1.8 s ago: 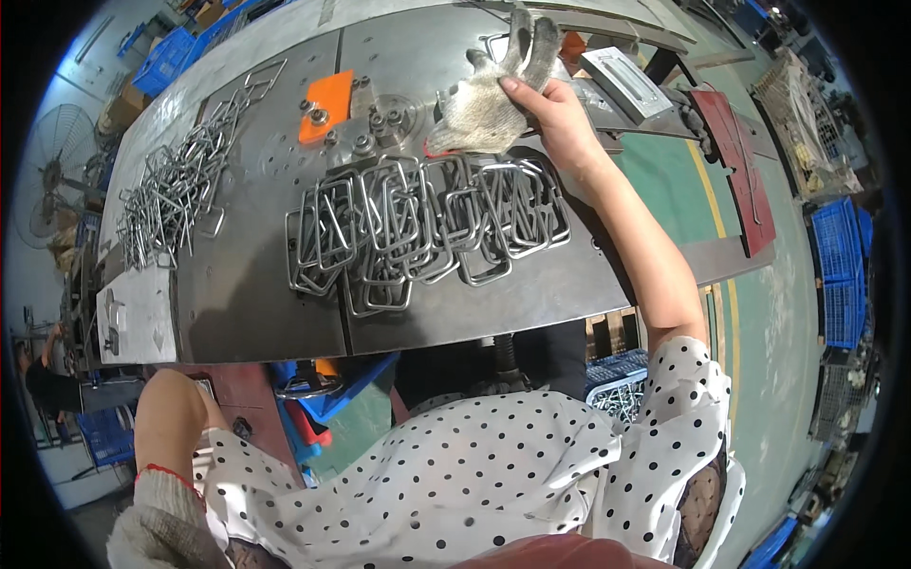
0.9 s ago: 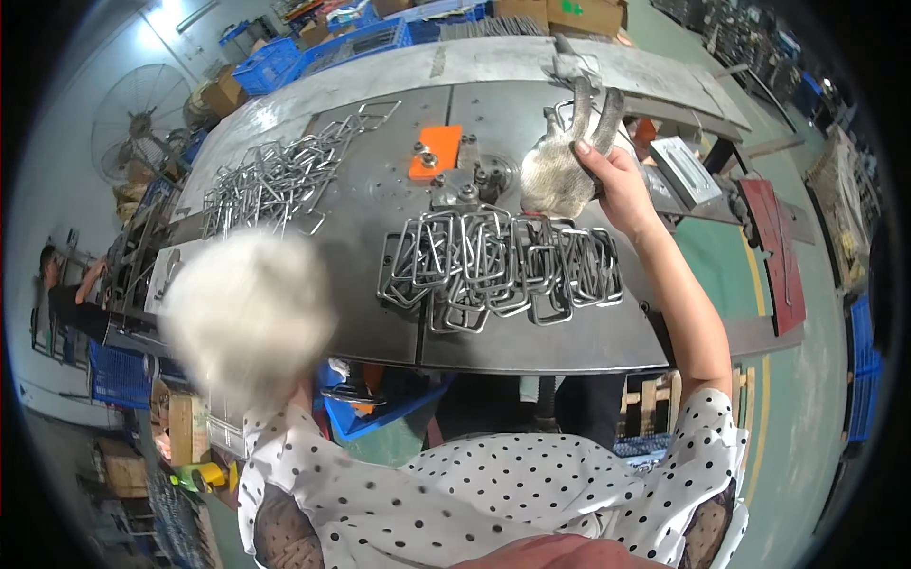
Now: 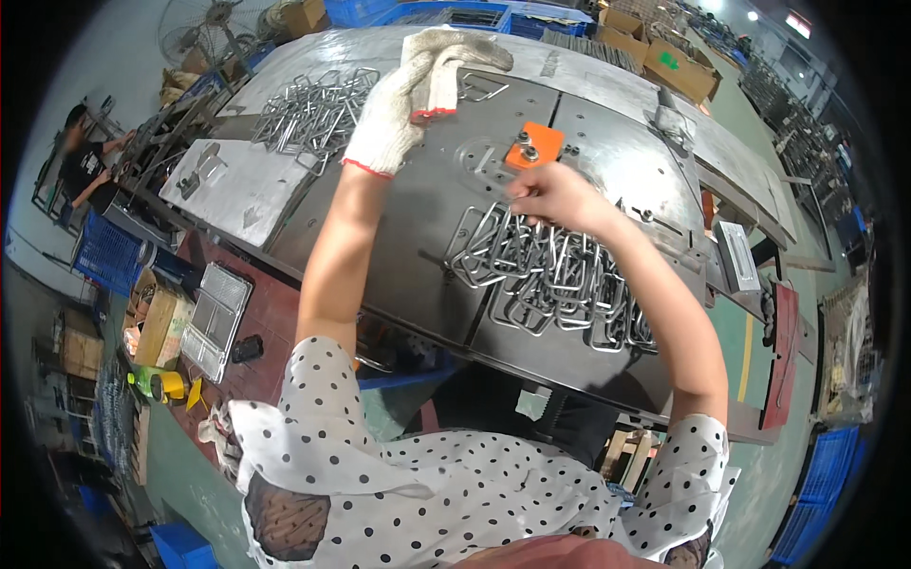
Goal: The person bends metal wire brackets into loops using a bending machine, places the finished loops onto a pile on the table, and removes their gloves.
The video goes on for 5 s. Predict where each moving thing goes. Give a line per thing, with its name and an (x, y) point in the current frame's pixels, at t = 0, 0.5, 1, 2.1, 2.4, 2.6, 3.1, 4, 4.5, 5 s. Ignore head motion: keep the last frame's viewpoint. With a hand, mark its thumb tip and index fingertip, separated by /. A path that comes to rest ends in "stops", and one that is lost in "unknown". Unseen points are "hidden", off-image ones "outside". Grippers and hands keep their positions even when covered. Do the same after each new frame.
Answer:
white knit work glove with red cuff: (447, 74) (487, 99) (586, 145) (577, 217) stops
white knit work glove with red cuff: (387, 121) (422, 137) (456, 147) (606, 407) (654, 428) (622, 446) (633, 440) (622, 430) (617, 424) (631, 405)
left hand: (437, 70)/(444, 55) (453, 78)/(479, 67) (480, 95)/(516, 128) (383, 372)/(415, 362) (297, 552)/(311, 547) (310, 564)/(319, 557) outside outside/(326, 561) unknown
right hand: (518, 211)/(519, 205) (500, 159)/(500, 147) (588, 131)/(584, 136) (693, 413)/(722, 399) (654, 464)/(683, 444) (646, 468)/(671, 448) (634, 460)/(655, 439) (627, 447)/(649, 429) (621, 443)/(642, 419) (636, 411)/(653, 395)

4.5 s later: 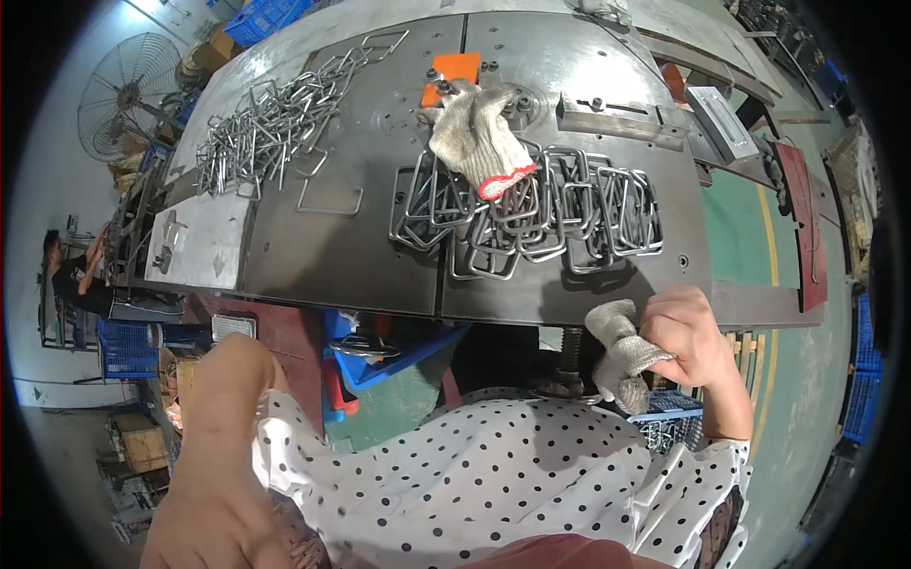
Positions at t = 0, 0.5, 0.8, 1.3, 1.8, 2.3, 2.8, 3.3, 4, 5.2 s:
white knit work glove with red cuff: (622, 356) (626, 334) (543, 144) (398, 93) (402, 126) (384, 26) (364, 55) (236, 175) (244, 209) (257, 216)
right hand: (630, 379)/(651, 341) (632, 341)/(653, 313) (562, 29)/(534, 60) (454, 70)/(461, 35) (370, 67)/(388, 70) (336, 83)/(348, 71) (351, 136)/(342, 122) outside/(325, 564) outside/(337, 566) outside

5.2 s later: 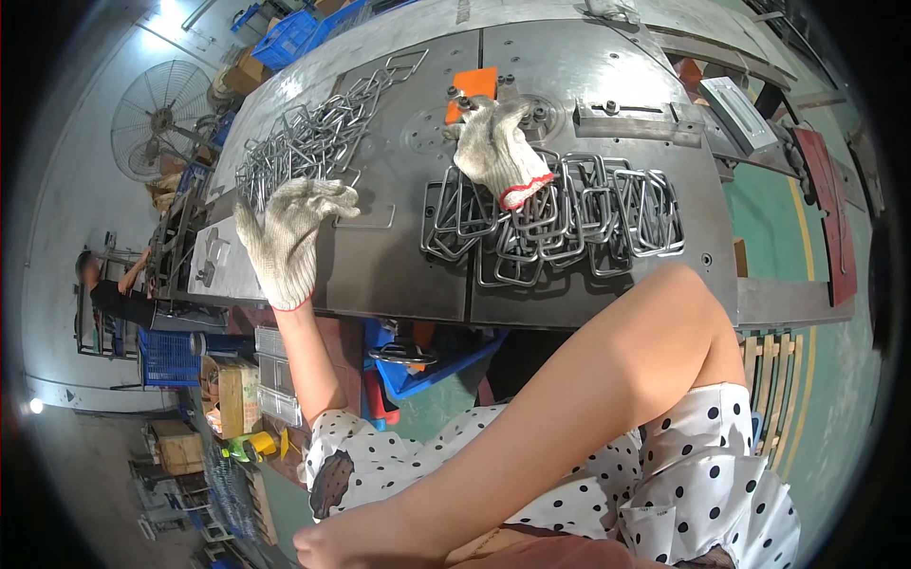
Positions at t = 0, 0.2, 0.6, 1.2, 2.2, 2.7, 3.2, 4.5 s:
white knit work glove with red cuff: (289, 238) (294, 235) (285, 241) (289, 240) (340, 190) (332, 173) (336, 177) (358, 127)
left hand: (238, 204)/(303, 184) (240, 203)/(304, 184) (232, 211)/(289, 177) (234, 215)/(292, 173) (264, 175)/(290, 109) (250, 146)/(288, 79) (277, 140)/(317, 80) (335, 63)/(368, 40)
right hand: outside outside/(357, 565) outside/(364, 555) (393, 551)/(376, 535) (406, 248)/(412, 228) (418, 272)/(421, 259) (415, 162)/(456, 144) (397, 228)/(394, 213)

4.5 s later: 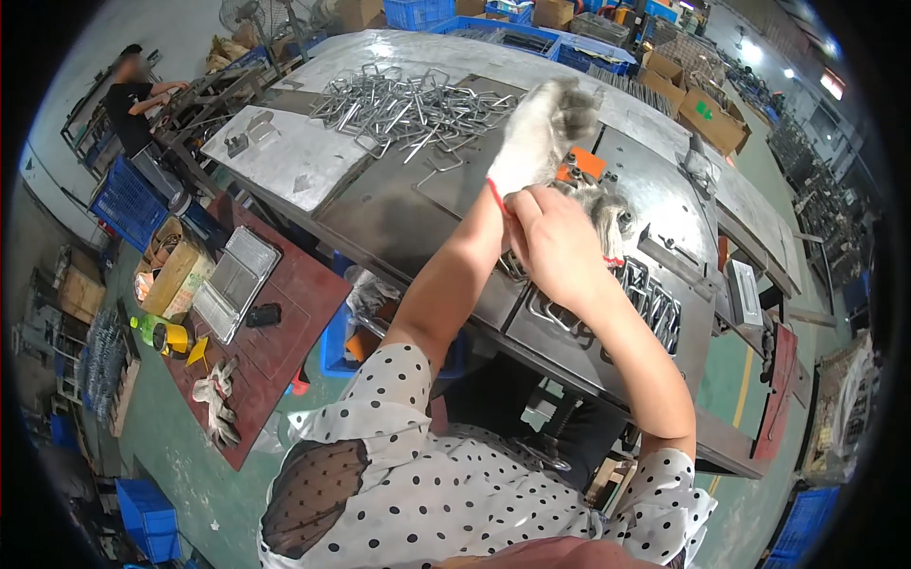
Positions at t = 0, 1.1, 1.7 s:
white knit work glove with red cuff: (609, 222) (603, 234) (629, 202)
white knit work glove with red cuff: (538, 139) (546, 185) (573, 183)
left hand: (554, 84)/(580, 88) (609, 230)/(598, 199) (622, 175)/(637, 136)
right hand: (511, 229)/(520, 217) (646, 221)/(640, 216) (619, 240)/(617, 229)

